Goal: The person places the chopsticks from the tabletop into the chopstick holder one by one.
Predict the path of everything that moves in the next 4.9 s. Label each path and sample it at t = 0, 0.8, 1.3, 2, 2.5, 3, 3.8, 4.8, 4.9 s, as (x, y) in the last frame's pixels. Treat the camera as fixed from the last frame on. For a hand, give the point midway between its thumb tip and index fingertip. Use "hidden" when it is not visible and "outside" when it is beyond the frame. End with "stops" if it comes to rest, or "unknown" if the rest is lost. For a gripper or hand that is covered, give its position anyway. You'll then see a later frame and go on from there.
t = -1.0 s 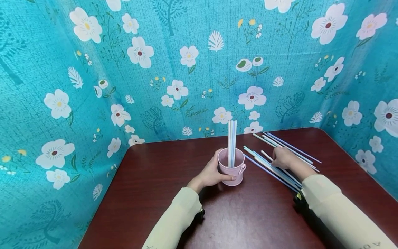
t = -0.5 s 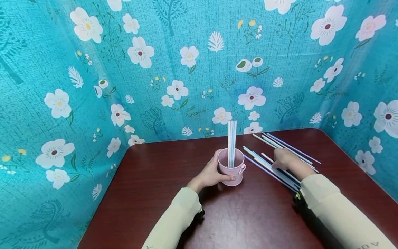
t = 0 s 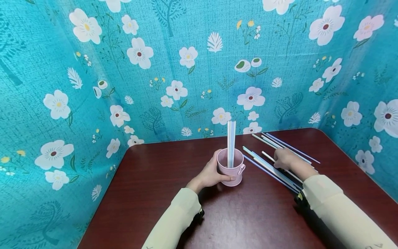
pale pink chopstick: (281, 165) (281, 161) (278, 153) (271, 139) (265, 133) (260, 127) (254, 127) (250, 140) (249, 141)

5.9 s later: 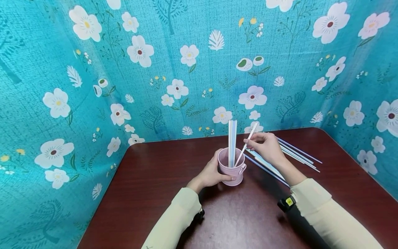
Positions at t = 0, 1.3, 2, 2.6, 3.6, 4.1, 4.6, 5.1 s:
right hand: (249, 141) (246, 146) (259, 148) (268, 157) (272, 160) (275, 161) (276, 164) (278, 166)

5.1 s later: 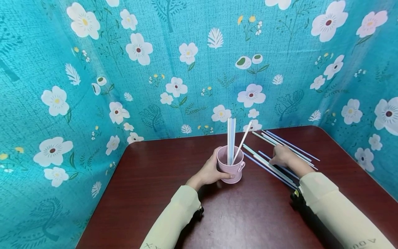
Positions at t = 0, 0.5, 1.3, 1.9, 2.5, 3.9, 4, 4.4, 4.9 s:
periwinkle blue chopstick: (280, 167) (280, 167) (282, 166) (282, 159) (277, 144) (271, 126) (270, 126) (265, 126) (258, 132)
right hand: (276, 164) (278, 163) (278, 161) (274, 146) (275, 133) (282, 116) (280, 116) (274, 117) (268, 121)

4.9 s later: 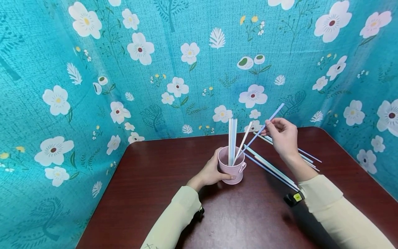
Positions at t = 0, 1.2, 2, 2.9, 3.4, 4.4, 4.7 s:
periwinkle blue chopstick: (259, 133) (249, 144) (246, 149) stops
right hand: (270, 122) (257, 138) (250, 148) (252, 148) (258, 147) (269, 152) (269, 156)

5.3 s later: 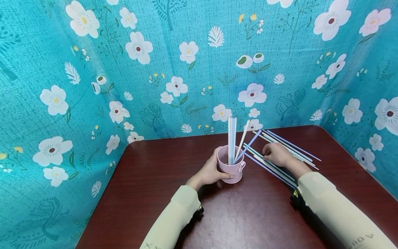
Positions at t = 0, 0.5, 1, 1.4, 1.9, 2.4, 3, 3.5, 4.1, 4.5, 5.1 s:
light aqua chopstick: (271, 165) (272, 163) (271, 161) (271, 161) (275, 164) (277, 164) (278, 164) (280, 155) (272, 139) (271, 132) (267, 127)
right hand: (267, 157) (270, 155) (267, 156) (266, 157) (273, 160) (275, 163) (279, 163) (275, 146) (273, 131) (273, 124) (273, 119)

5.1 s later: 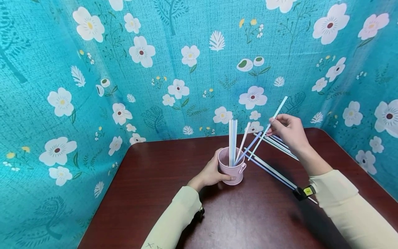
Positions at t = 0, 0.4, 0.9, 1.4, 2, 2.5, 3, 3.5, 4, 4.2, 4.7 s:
light aqua chopstick: (267, 129) (263, 130) (258, 133) (249, 140) (244, 146) (244, 146) stops
right hand: (273, 121) (270, 123) (265, 127) (256, 135) (248, 144) (247, 148) (245, 149) (250, 146) (260, 144) (264, 146) (267, 150)

